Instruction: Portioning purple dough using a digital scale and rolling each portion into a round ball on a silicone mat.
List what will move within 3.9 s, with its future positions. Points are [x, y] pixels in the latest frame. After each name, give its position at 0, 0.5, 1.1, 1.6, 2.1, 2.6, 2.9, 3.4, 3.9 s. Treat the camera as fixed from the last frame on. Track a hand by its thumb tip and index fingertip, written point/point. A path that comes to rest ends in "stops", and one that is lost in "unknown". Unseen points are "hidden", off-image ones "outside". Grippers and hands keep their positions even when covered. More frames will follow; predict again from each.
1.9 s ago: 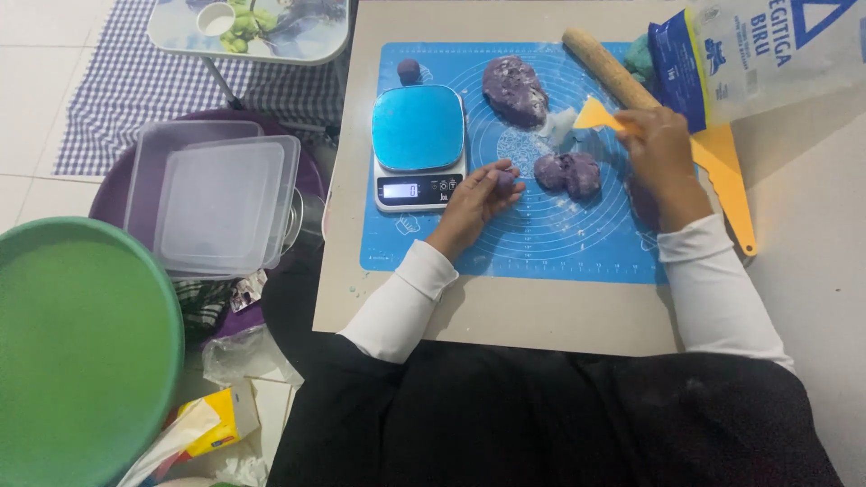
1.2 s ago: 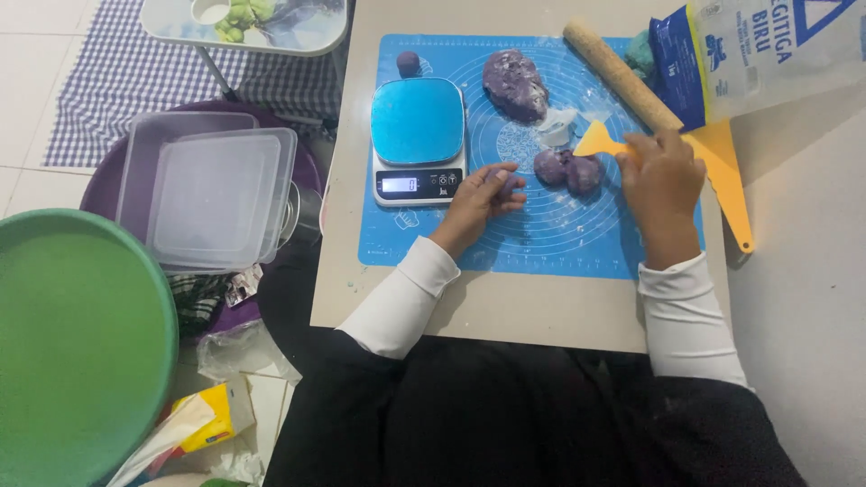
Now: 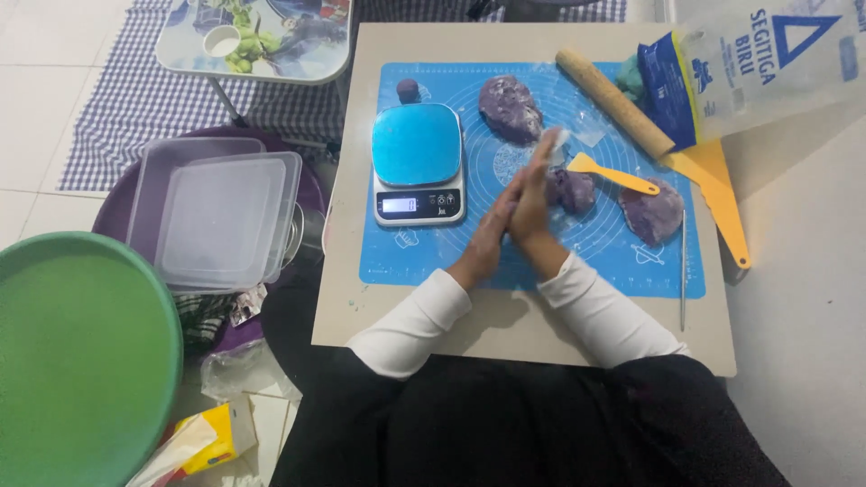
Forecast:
small purple dough ball: hidden [476, 242] hidden hidden [459, 184] [489, 197] [482, 191] stops
left hand: [509, 203]/[525, 172] [458, 198]/[488, 153] [459, 188]/[506, 183] [487, 188]/[530, 192] [472, 176]/[480, 168] [479, 180]/[501, 175] [479, 177]/[494, 175] [484, 185]/[496, 178] [483, 193]/[497, 173]
right hand: [544, 169]/[549, 131] [521, 188]/[523, 133] [488, 197]/[478, 190] [567, 176]/[542, 195] [473, 204]/[490, 159] [488, 181]/[479, 176] [469, 202]/[473, 167] [494, 193]/[475, 161] [480, 197]/[483, 170]

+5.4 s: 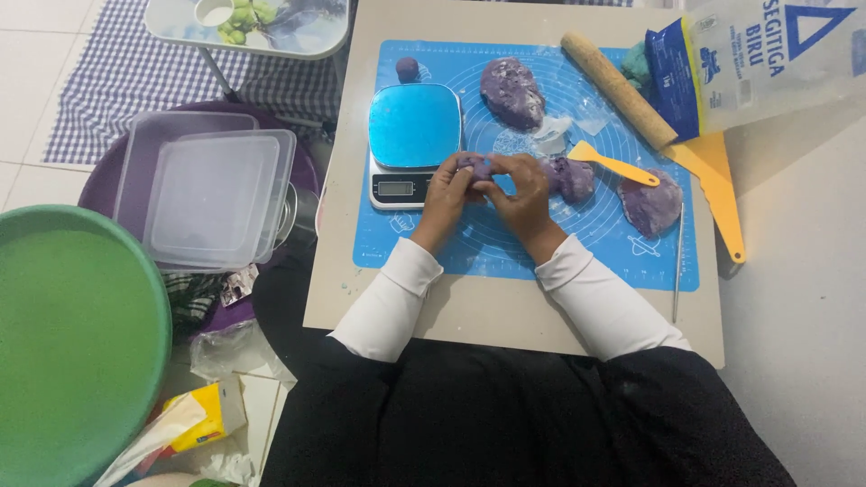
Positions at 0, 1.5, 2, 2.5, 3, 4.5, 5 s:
small purple dough ball: [476, 168] [483, 192] [463, 190] [443, 187] [420, 124] stops
left hand: [469, 166]/[483, 157] [489, 174]/[513, 182] [478, 168]/[491, 194] [430, 147]/[447, 183] [433, 123]/[421, 102] [484, 190]/[523, 126] [473, 180]/[486, 137]
right hand: [475, 182]/[484, 155] [488, 176]/[479, 158] [528, 156]/[495, 152] [512, 153]/[504, 144] [510, 154]/[504, 144] [541, 162]/[560, 108] [482, 226]/[485, 163]

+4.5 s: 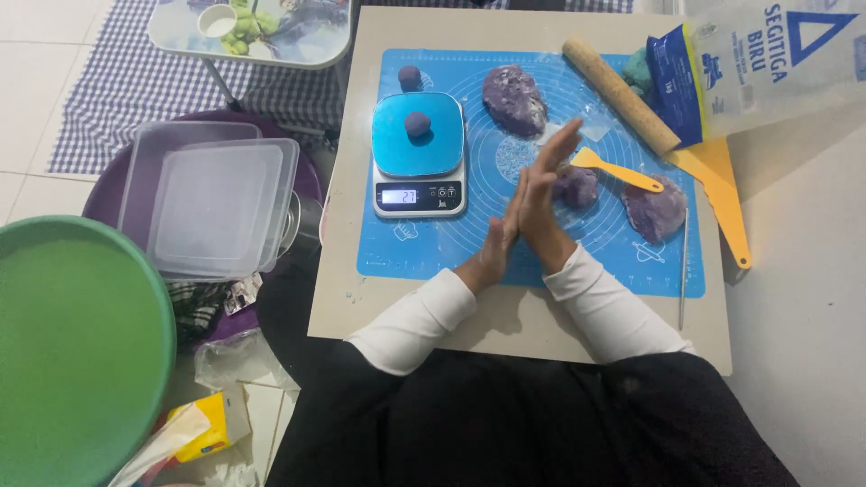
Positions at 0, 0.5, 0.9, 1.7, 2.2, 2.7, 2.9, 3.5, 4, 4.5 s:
small yellow dough scraper: [614, 170] [614, 170] [622, 164] [591, 206] [610, 186] [558, 171] [565, 172] [559, 175] [558, 179] [541, 170]
medium purple dough lump: [575, 185] [575, 185] [575, 184] [558, 191] [561, 183] [538, 193] [540, 192] hidden hidden [586, 178]
left hand: [484, 200]/[522, 136] [473, 189]/[485, 146] [566, 201]/[554, 154] [540, 207]/[539, 183] [540, 208]/[542, 185] [541, 205]/[538, 177] [533, 201]/[530, 179] [528, 198]/[528, 174] [529, 197]/[526, 187] [531, 209]/[525, 186]
right hand: [540, 170]/[559, 116] [482, 235]/[485, 172] [620, 166]/[638, 164] [618, 174]/[599, 182] [648, 160]/[631, 170] [554, 141]/[554, 157] [570, 137]/[568, 147] [553, 158]/[557, 157] [568, 172]/[567, 154] [537, 143]/[538, 151]

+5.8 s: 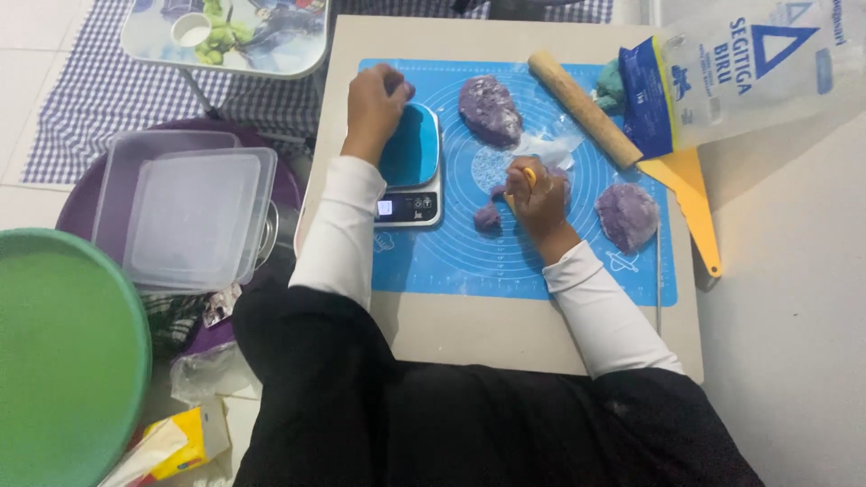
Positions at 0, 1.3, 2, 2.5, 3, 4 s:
small yellow dough scraper: [520, 188] [520, 195] [532, 200] [520, 208] [495, 217] [495, 217]
blue and white flour bag: [735, 72] [735, 72] [735, 72] [735, 72] [735, 72] [725, 46]
left hand: [411, 86]/[404, 83] [496, 225]/[485, 182] [500, 206]/[489, 202] [499, 221]/[483, 236] [487, 211]/[488, 194] [489, 218]/[488, 204]
right hand: [516, 173]/[512, 168] [525, 182]/[512, 181] [542, 171]/[530, 181] [539, 207]/[514, 181] [585, 155]/[606, 140] [775, 54]/[780, 65]

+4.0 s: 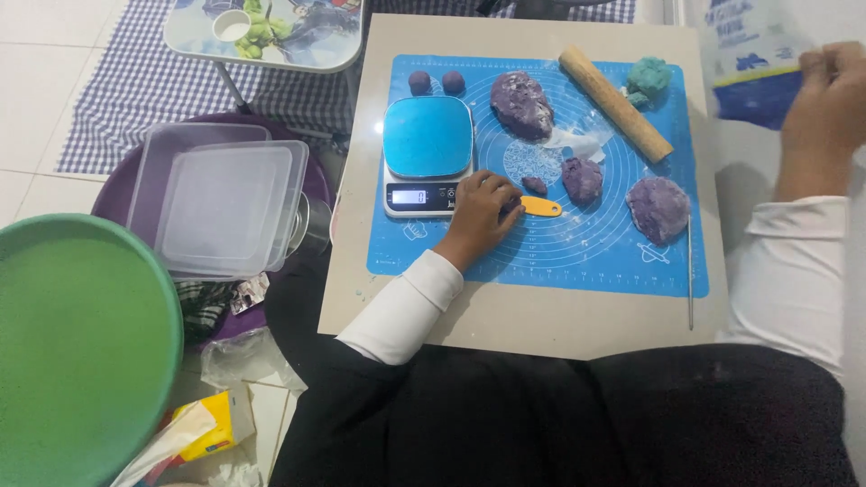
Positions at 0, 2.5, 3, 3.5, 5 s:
blue and white flour bag: [760, 41] hidden hidden [745, 93] [652, 77]

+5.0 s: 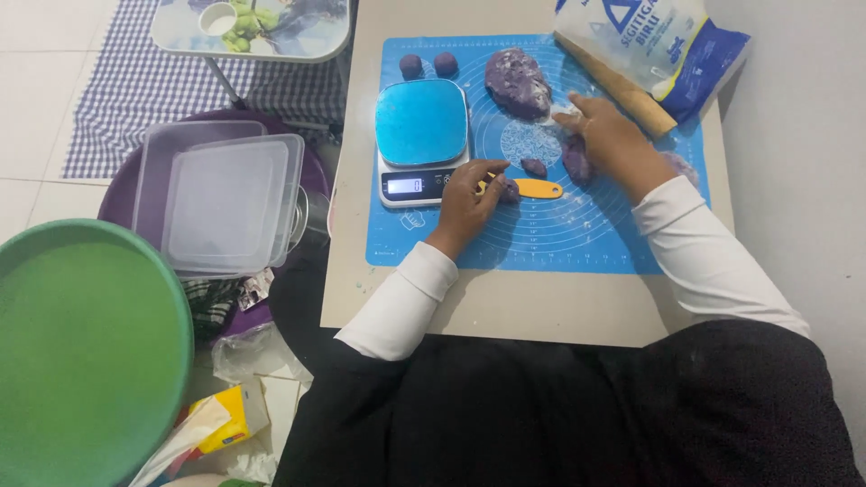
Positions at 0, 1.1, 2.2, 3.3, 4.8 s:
left hand: [502, 175]/[509, 164] [485, 166]/[494, 155] [500, 177]/[507, 169] [492, 184]/[503, 161] [501, 178]/[505, 163]
right hand: [568, 117]/[559, 91] [497, 204]/[490, 186] [485, 212]/[482, 172] [614, 132]/[596, 128] [507, 179]/[499, 171]

